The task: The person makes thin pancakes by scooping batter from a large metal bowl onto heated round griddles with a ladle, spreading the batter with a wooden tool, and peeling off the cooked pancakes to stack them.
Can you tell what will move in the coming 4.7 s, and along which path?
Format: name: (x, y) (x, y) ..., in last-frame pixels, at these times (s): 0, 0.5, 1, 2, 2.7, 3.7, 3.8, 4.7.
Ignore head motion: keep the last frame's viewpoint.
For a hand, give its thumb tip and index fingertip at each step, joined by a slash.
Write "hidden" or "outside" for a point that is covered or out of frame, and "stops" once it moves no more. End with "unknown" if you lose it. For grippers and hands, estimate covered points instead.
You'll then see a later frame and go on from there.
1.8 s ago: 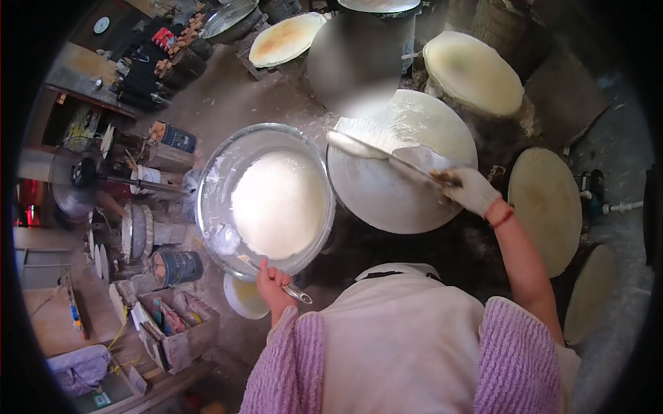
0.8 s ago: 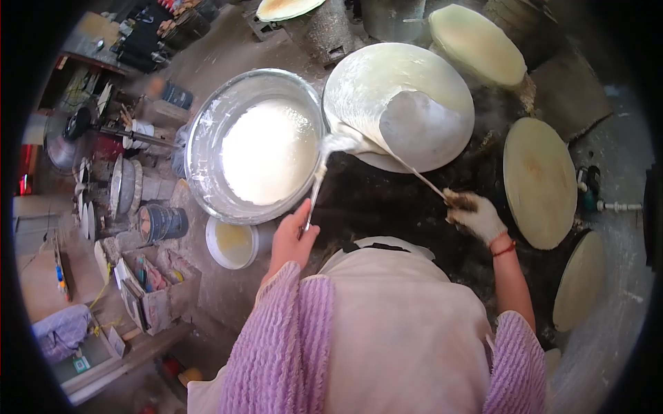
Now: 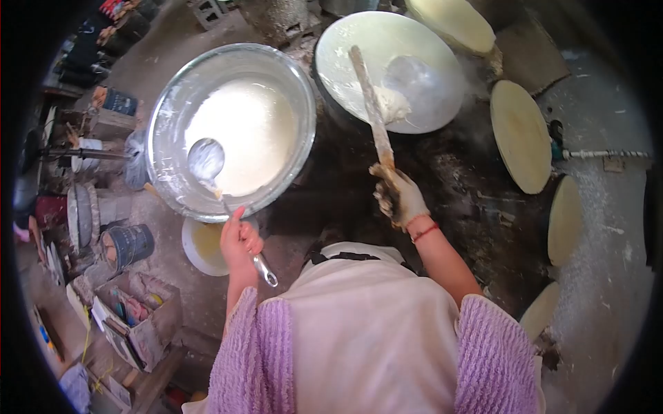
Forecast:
metal ladle: (222, 199) (253, 187) (283, 182) (237, 184) (395, 150) (454, 149) (500, 162) (515, 121)
long wooden spreader: (374, 114) (452, 94) (464, 86) (428, 98) (434, 114) (507, 197) (518, 207) (526, 158)
left hand: (234, 215)/(242, 208) (265, 203)/(271, 193) (294, 198)/(300, 189) (254, 210)/(259, 198) (407, 165)/(403, 160) (434, 167)/(447, 174) (483, 173)/(491, 184) (503, 121)/(515, 132)
right hand: (385, 168)/(376, 174) (467, 133)/(466, 143) (472, 116)/(465, 134) (452, 148)/(451, 135) (455, 171)/(448, 158) (491, 242)/(495, 232) (498, 252)/(503, 244) (514, 202)/(512, 194)

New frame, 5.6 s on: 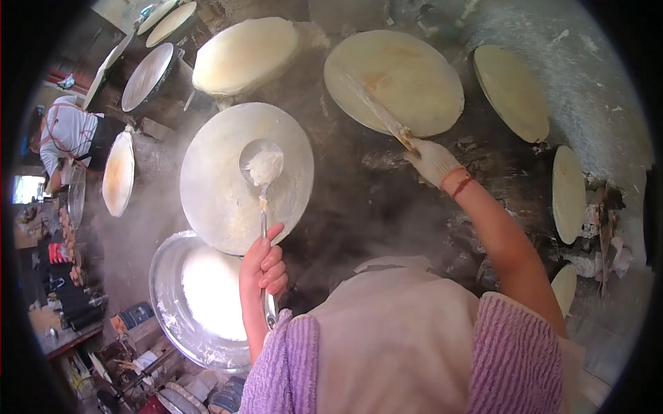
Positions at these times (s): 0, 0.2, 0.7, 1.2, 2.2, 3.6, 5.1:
metal ladle: (263, 212) (259, 214) (276, 198) (345, 147) (291, 134) (315, 169) (245, 191)
long wooden spreader: (381, 114) (382, 97) (432, 150) (448, 33) (452, 25) (455, 25) outside
thin pancake with browned patches: (394, 83) (394, 83) (394, 83) (395, 85) (398, 83) (393, 87) (397, 64)
left hand: (262, 239)/(278, 227) (258, 241)/(273, 227) (269, 231)/(287, 216) (337, 190)/(359, 168) (278, 173)/(303, 152) (318, 210)/(331, 184) (241, 220)/(255, 199)
right hand: (408, 154)/(409, 144) (409, 145)/(411, 134) (453, 197)/(453, 175) (453, 71)/(453, 71) (450, 68)/(448, 66) (447, 42)/(444, 37) (449, 18)/(448, 12)

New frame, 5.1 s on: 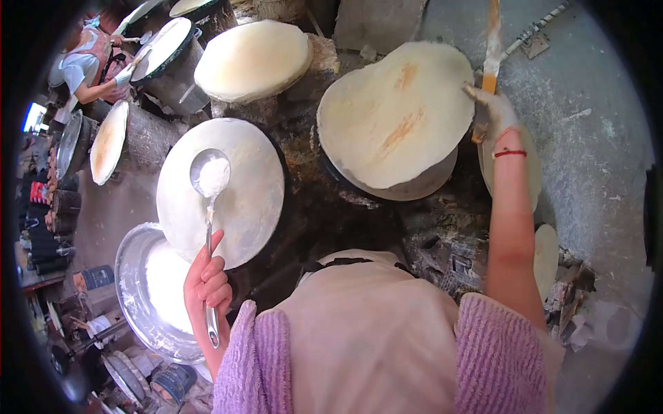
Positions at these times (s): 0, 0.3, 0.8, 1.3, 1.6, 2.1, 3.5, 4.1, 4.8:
metal ladle: (209, 226) (186, 230) (156, 257) (147, 278) (154, 243) (488, 205) (398, 194) (233, 234) (209, 205)
long wooden spreader: (492, 57) (470, 15) (270, 38) (177, 92) (186, 81) (515, 206) (380, 215) (234, 270) (202, 240)
thin pancake with browned patches: (396, 116) (407, 100) (317, 3) (249, 57) stops
dark griddle wiping pad: hidden hidden hidden hidden hidden (591, 306) (566, 279) (425, 80) (453, 136)
left hand: (201, 253)/(218, 234) (178, 259)/(193, 240) (156, 286)/(165, 270) (153, 306)/(160, 291) (155, 276)/(163, 259) (468, 210)/(472, 219) (365, 211)/(396, 207) (220, 279)/(234, 260) (188, 247)/(205, 228)
right hand: (466, 85)/(468, 75) (451, 38)/(450, 32) outside (216, 86)/(218, 85) (230, 94)/(229, 88) (504, 255)/(500, 216) (563, 297)/(566, 281) (411, 83)/(423, 76) (442, 147)/(459, 132)

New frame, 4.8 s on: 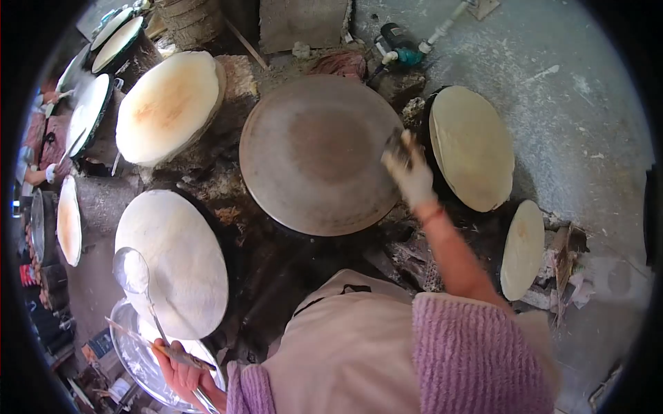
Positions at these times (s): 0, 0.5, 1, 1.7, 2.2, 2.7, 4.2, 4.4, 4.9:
metal ladle: (153, 313) (177, 341) (201, 339) (488, 238) (517, 212) (513, 189) (540, 264) (555, 262) (558, 240)
long wooden spreader: (161, 347) (210, 380) (198, 374) (481, 278) (515, 237) (509, 193) (531, 285) (546, 299) (532, 293)
dark griddle wiping pad: (397, 145) (224, 151) (408, 251) (569, 265) stops
left hand: (153, 353)/(157, 340) (184, 382)/(187, 368) (183, 370)/(205, 372) (487, 271)/(486, 255) (519, 225)/(522, 228) (507, 188)/(511, 198) (541, 270)/(537, 264) (553, 262)/(551, 265) (550, 244)/(551, 243)
right hand: (385, 161)/(405, 134) (233, 163)/(230, 143) (398, 266)/(400, 244) (568, 273)/(565, 267) (533, 286)/(519, 289) (515, 285)/(493, 282) (515, 307)/(514, 303) (528, 319)/(533, 314) (513, 314)/(516, 311)

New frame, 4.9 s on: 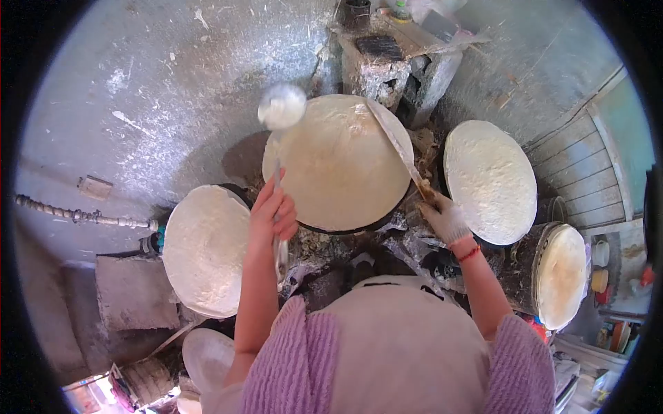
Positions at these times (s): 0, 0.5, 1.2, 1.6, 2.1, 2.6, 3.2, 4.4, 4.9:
metal ladle: (279, 160) (263, 273) outside outside outside outside outside outside outside
long wooden spreader: (400, 150) (381, 166) (351, 266) outside outside outside outside outside outside
left hand: (279, 191)/(285, 174) (266, 303)/(268, 282) outside outside outside outside outside outside outside
right hand: (420, 203)/(424, 184) (414, 212)/(415, 193) (386, 287)/(371, 262) outside outside outside outside outside outside

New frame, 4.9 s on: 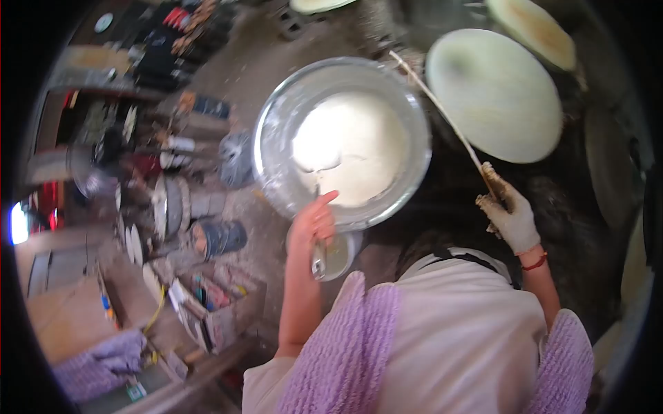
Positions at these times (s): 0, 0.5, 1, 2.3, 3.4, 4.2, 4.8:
metal ladle: (317, 191) (647, 219) hidden (568, 126) (593, 152) (586, 153) (586, 131)
long wooden spreader: (451, 124) (635, 255) (632, 271) (629, 186) (630, 173) (623, 157) (618, 168)
left hand: (323, 197)/(339, 196) (641, 214)/(645, 232) unknown
right hand: (485, 201)/(487, 174) (611, 291)/(615, 281) (615, 299)/(617, 289) (622, 208)/(621, 205) (627, 206)/(624, 198) (626, 193)/(621, 184) (628, 204)/(626, 194)

